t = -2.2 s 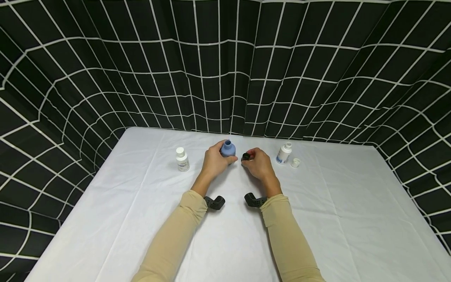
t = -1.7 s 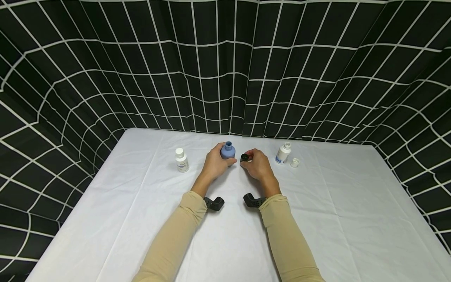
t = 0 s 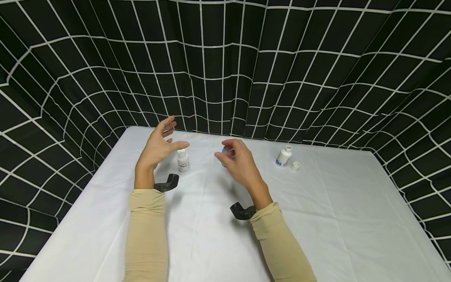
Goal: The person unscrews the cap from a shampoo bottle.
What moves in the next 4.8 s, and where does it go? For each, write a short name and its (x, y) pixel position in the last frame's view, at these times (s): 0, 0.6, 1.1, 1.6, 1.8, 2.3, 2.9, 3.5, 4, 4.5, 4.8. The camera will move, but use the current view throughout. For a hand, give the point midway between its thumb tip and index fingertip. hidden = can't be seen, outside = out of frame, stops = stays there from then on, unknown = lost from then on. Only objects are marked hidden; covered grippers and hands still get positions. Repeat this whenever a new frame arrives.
small white bottle: (183, 162) (183, 162) (182, 160) (182, 161) (185, 161) (200, 159) (221, 157) (235, 157) (241, 158) stops
white bottle cap: (181, 152) (181, 152) (181, 150) (181, 151) (186, 152) (203, 149) (231, 152) (250, 150) (254, 149) (252, 155) (251, 153)
left hand: (185, 130) (188, 149) (190, 158) (191, 164) (193, 164) (209, 161) (232, 160) (243, 161) (251, 161) stops
right hand: (224, 149) (198, 152) (182, 150) (184, 151) (188, 152) (205, 150) (234, 152) (251, 149) (253, 152) (251, 157) (253, 151)

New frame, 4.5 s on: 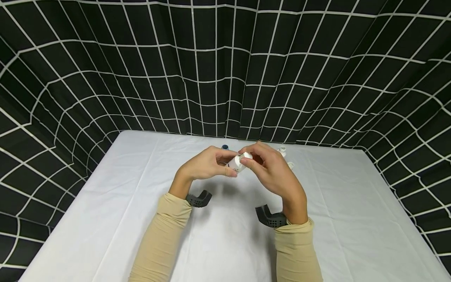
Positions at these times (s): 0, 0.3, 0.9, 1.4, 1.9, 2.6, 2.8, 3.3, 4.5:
right hand: (245, 158) (247, 153) (251, 152) (249, 151) (248, 149) (247, 150) (247, 149) (246, 155) (243, 155)

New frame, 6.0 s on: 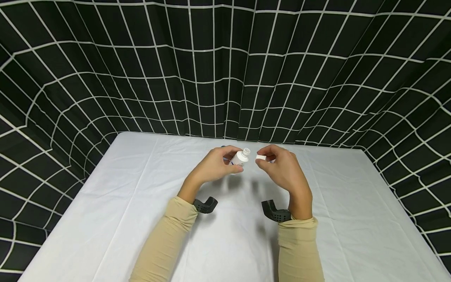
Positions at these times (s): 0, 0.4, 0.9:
small white bottle: (240, 159) (247, 160) (248, 169)
white bottle cap: (261, 157) (273, 160) (264, 173)
left hand: (248, 161) (254, 160) (255, 169)
right hand: (264, 157) (276, 159) (267, 175)

